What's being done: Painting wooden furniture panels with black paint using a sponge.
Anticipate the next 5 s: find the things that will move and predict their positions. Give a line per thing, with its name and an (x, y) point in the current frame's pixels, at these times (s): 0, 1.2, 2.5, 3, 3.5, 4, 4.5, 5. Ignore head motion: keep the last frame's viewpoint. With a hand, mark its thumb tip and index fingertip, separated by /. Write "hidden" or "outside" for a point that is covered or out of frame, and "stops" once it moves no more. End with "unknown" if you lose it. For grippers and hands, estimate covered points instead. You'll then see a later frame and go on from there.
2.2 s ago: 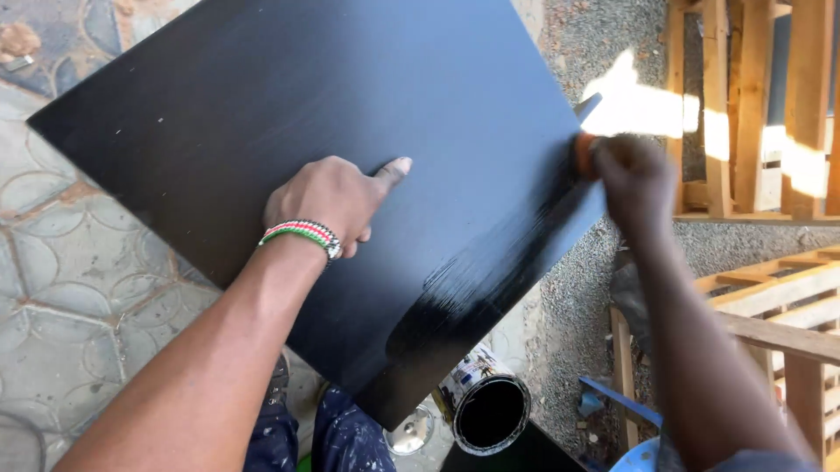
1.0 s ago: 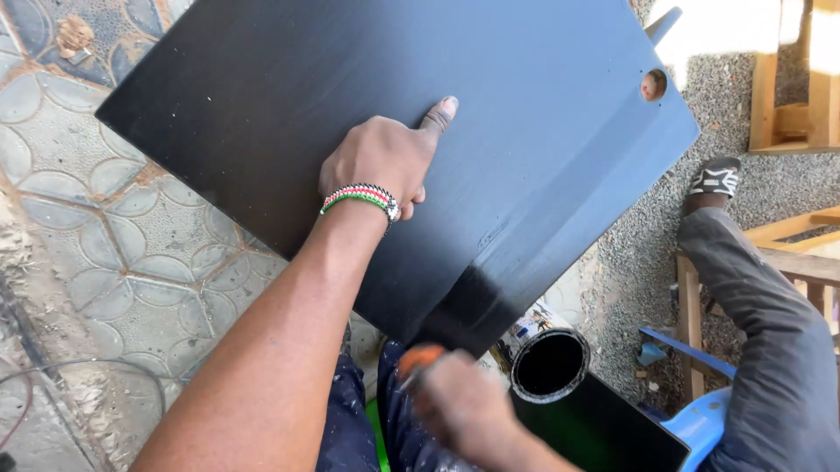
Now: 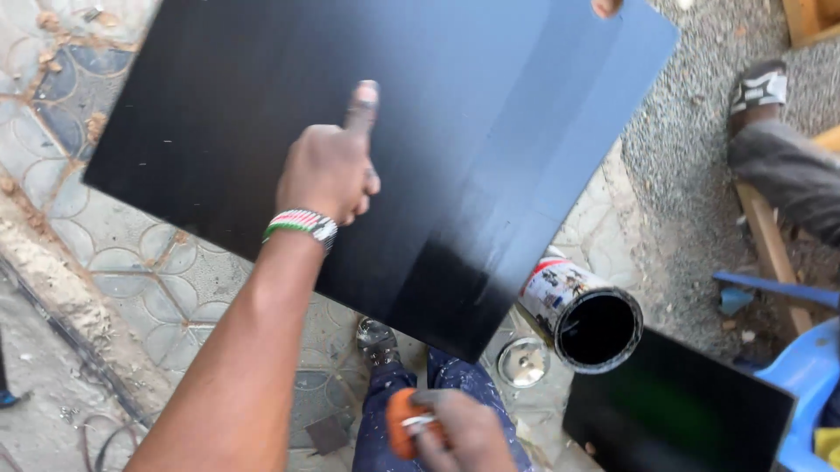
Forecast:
orange paint-soaked sponge: (407, 422) hidden (543, 330) (589, 311) (385, 166) outside (369, 248) (364, 249)
left hand: (367, 90)/(370, 193) (546, 348)/(530, 330) (529, 321)/(514, 311) (510, 381)/(510, 399) (284, 80)/(267, 164) (267, 91)/(246, 183) (266, 68)/(259, 161) (262, 71)/(266, 168)
right hand: (424, 430)/(426, 405) (545, 318)/(547, 330) (558, 324)/(560, 329) (592, 297)/(564, 271) (397, 178)/(395, 152) outside (386, 269)/(384, 263) (389, 244)/(375, 235)

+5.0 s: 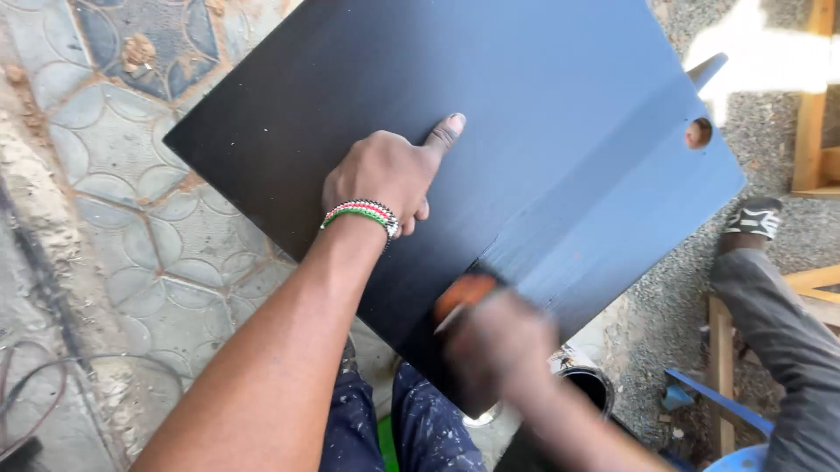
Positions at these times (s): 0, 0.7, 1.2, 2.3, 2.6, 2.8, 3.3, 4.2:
orange paint-soaked sponge: (466, 299) (486, 242) (513, 452) (540, 378) (550, 399) (547, 399) (566, 410) (522, 252)
left hand: (454, 118)/(420, 211) (456, 106)/(422, 210) (458, 217)/(456, 267) (559, 430)/(540, 398) (571, 413)/(551, 392) (585, 407)/(562, 389) (582, 403)/(560, 389) (454, 189)/(417, 256)
right hand: (495, 302)/(479, 287) (502, 244)/(493, 239) outside/(530, 439) (557, 384)/(550, 384) (565, 405)/(559, 399) (563, 401)/(559, 401) (579, 405)/(581, 414) (547, 264)/(554, 238)

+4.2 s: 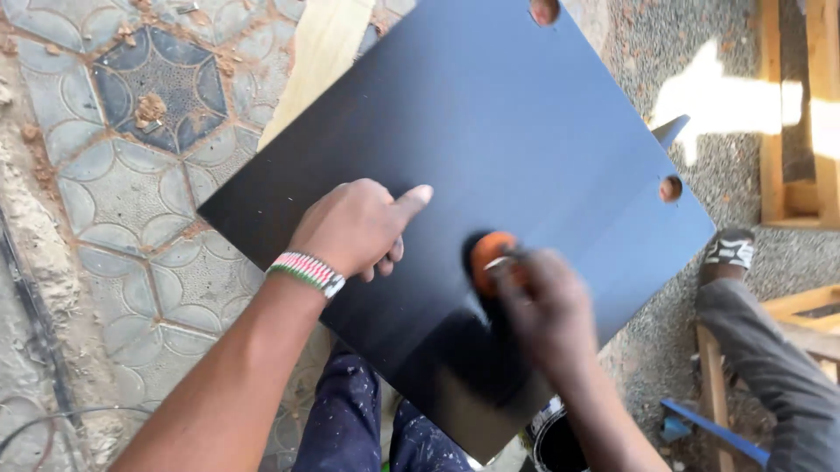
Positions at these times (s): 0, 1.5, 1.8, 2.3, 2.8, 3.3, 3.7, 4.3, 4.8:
orange paint-soaked sponge: (495, 260) (386, 322) (564, 131) (308, 439) (555, 445) (546, 398) (531, 388) (535, 405) (545, 413)
left hand: (423, 199)/(389, 264) (394, 150)/(351, 231) (397, 153)/(362, 241) (403, 139)/(381, 231) outside (532, 433)/(517, 412) (570, 423)/(530, 397) (566, 396)/(536, 392) (559, 391)/(533, 392)
right hand: (518, 270)/(524, 245) (412, 315)/(395, 303) (576, 147)/(551, 153) (317, 455)/(327, 440) (563, 463)/(576, 452) (549, 408)/(546, 404) (536, 397)/(530, 395) (552, 406)/(544, 403) (558, 410)/(560, 417)

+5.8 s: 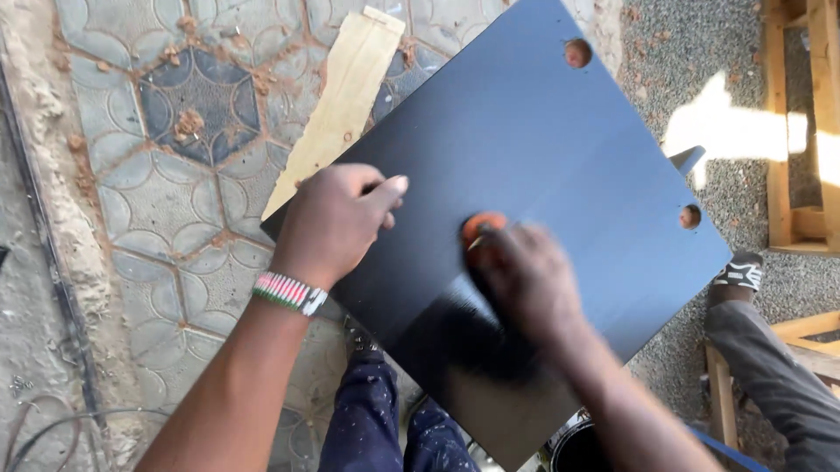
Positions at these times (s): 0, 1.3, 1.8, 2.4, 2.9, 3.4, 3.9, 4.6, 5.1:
orange paint-soaked sponge: (484, 232) (555, 120) (627, 43) (476, 419) (560, 416) (545, 392) (545, 402) (545, 419) (594, 438)
left hand: (402, 187)/(394, 220) (414, 119)/(375, 196) (422, 109)/(390, 194) (463, 264)/(453, 313) outside/(527, 456) (583, 458)/(550, 418) (581, 451)/(548, 409) (562, 423)/(546, 412) (569, 447)/(553, 440)
right hand: (492, 240)/(500, 228) (565, 133)/(551, 133) (631, 41)/(631, 43) (480, 432)/(491, 414) (565, 423)/(565, 412) (551, 401)/(547, 401) (550, 396)/(543, 399) (560, 419)/(555, 420) (606, 432)/(605, 438)

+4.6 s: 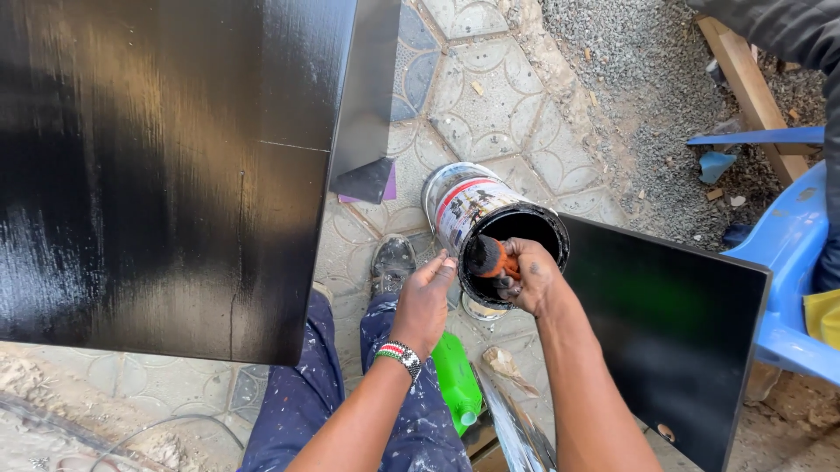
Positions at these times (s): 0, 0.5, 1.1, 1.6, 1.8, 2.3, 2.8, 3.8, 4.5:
orange paint-soaked sponge: (488, 257) (521, 255) (99, 112) (38, 241) outside (37, 230) (111, 300) (313, 289) (491, 232)
left hand: (452, 261)/(453, 254) (466, 283)/(466, 280) outside outside outside outside outside (44, 231)/(73, 218) (437, 295)/(432, 262)
right hand: (504, 249)/(501, 252) (533, 240)/(532, 248) (94, 93)/(101, 86) (50, 213)/(28, 211) outside (48, 233)/(31, 225) (138, 298)/(111, 281) (319, 297)/(322, 271) (502, 236)/(499, 232)

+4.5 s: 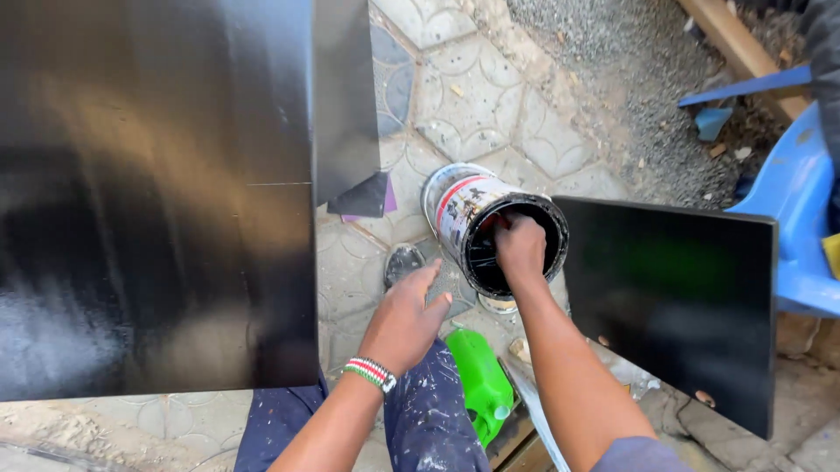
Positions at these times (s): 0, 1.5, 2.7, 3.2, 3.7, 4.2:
orange paint-soaked sponge: (495, 223) (515, 245) (13, 154) outside outside outside
left hand: (449, 296)/(439, 264) (470, 266)/(464, 235) outside outside outside/(8, 240) outside/(52, 248)
right hand: (506, 224)/(503, 221) (525, 229)/(527, 238) (32, 166)/(17, 169) (8, 100)/(9, 111) outside outside

